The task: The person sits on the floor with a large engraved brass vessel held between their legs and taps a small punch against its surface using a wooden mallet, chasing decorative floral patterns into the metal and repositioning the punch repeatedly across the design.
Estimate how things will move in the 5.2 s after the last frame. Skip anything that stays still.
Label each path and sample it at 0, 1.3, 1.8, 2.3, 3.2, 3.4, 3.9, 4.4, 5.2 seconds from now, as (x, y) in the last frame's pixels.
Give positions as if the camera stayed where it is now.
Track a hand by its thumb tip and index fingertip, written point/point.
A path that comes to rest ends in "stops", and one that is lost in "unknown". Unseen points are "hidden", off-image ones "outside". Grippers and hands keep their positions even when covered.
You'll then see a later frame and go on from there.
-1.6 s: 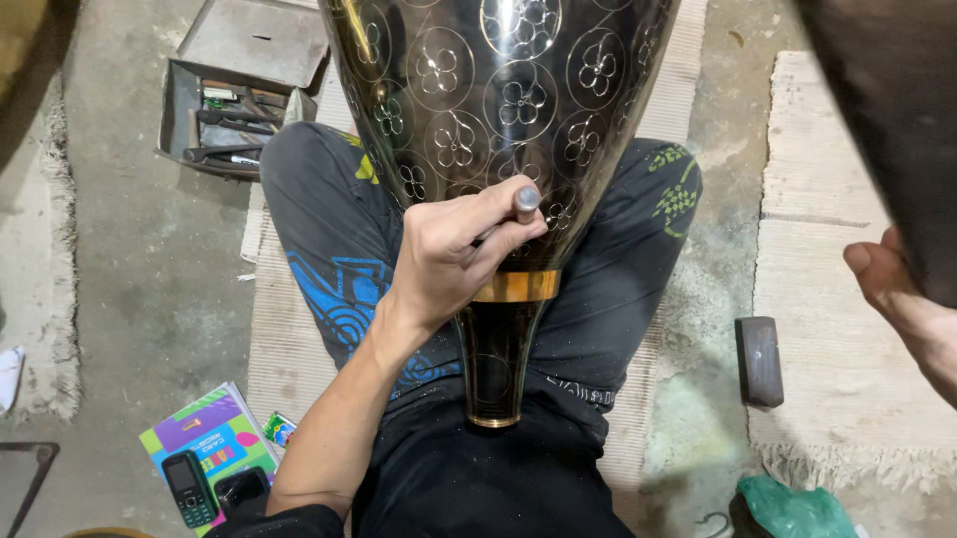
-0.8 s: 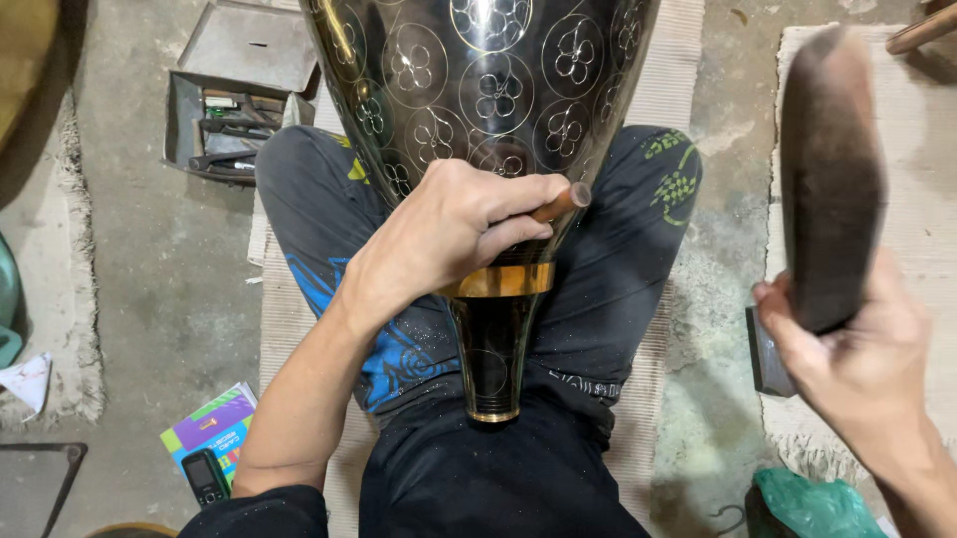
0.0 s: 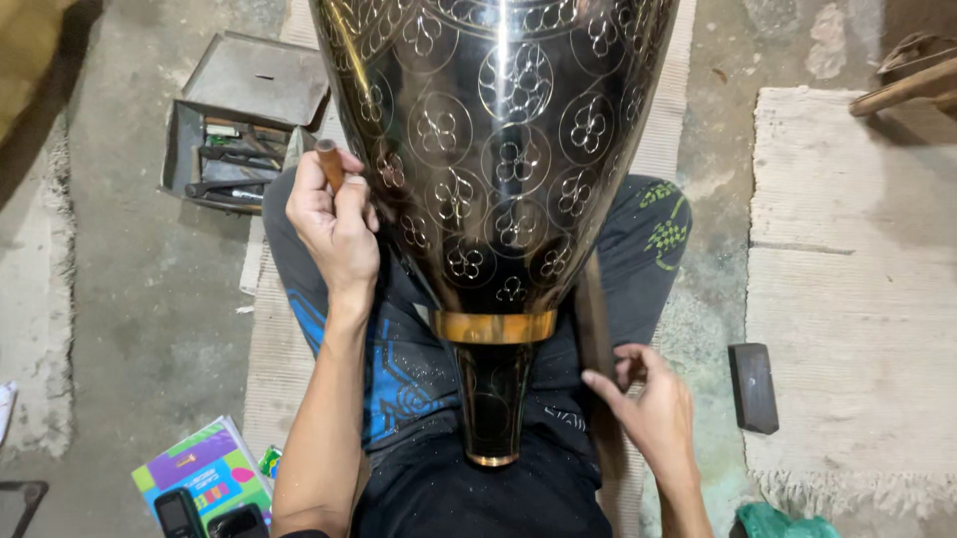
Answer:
large engraved black and brass vessel: (493, 142) (494, 139) (493, 138) (500, 163) stops
small orange-brown metal punch: (332, 167) (330, 181) (319, 163) (428, 258) (561, 302) (574, 324) (552, 307) (526, 298) hidden
flat dark wooden mallet: (597, 351) (586, 374) (586, 374) (591, 366) (644, 306) (684, 338) (777, 315) (704, 287) (628, 295)
left hand: (356, 174)/(356, 169) (337, 163)/(338, 169) (334, 150)/(335, 155) (455, 278)/(441, 254) (552, 320)/(587, 288) (559, 336)/(604, 312) (542, 324)/(576, 295) (526, 314)/(548, 273) (493, 305)/(472, 278)
right hand: (594, 373)/(630, 353) outside (659, 106)/(669, 59) (567, 373)/(602, 331) (646, 348)/(677, 318) (680, 350)/(711, 340) (717, 352)/(753, 320) (762, 337)/(790, 283) (731, 308)/(683, 238)

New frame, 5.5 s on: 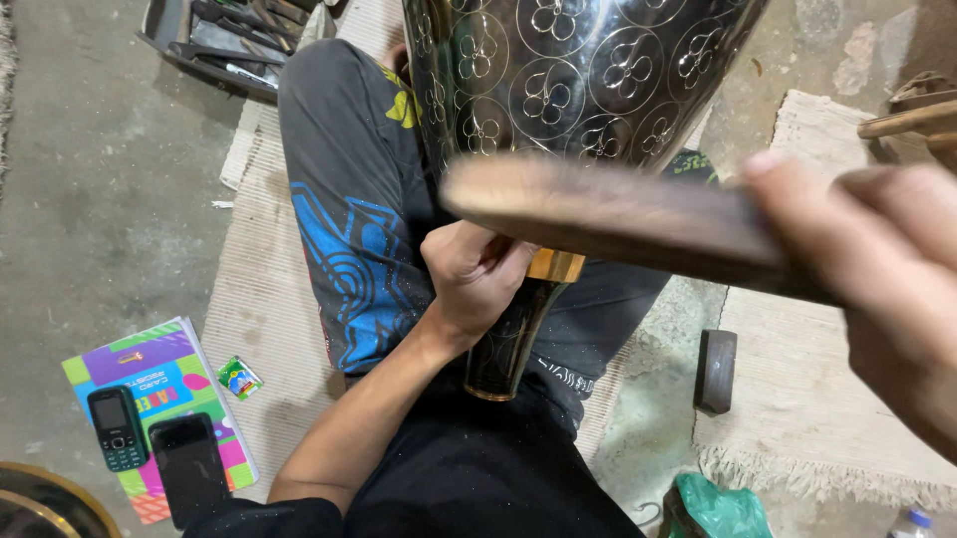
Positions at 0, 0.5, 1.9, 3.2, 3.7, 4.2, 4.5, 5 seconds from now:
small orange-brown metal punch: hidden (492, 222) (587, 220) (633, 212) (656, 240) (667, 240) (665, 249) (656, 261)
flat dark wooden mallet: (658, 224) (642, 180) (804, 236) (807, 247) (711, 304) (692, 348) (747, 358) (714, 344)
left hand: (537, 222)/(524, 207) (541, 220)/(515, 206) (578, 235)/(594, 209) (625, 234)/(638, 210) (636, 261)/(685, 236) (636, 269)/(699, 248) (632, 266)/(695, 255) (624, 258)/(652, 252)
right hand: (839, 245)/(769, 171) (819, 221)/(766, 140) (827, 297)/(818, 234) (808, 304)/(823, 236) (698, 331)/(726, 312) (643, 356)/(674, 342) (650, 350)/(705, 347) (649, 344)/(700, 329)

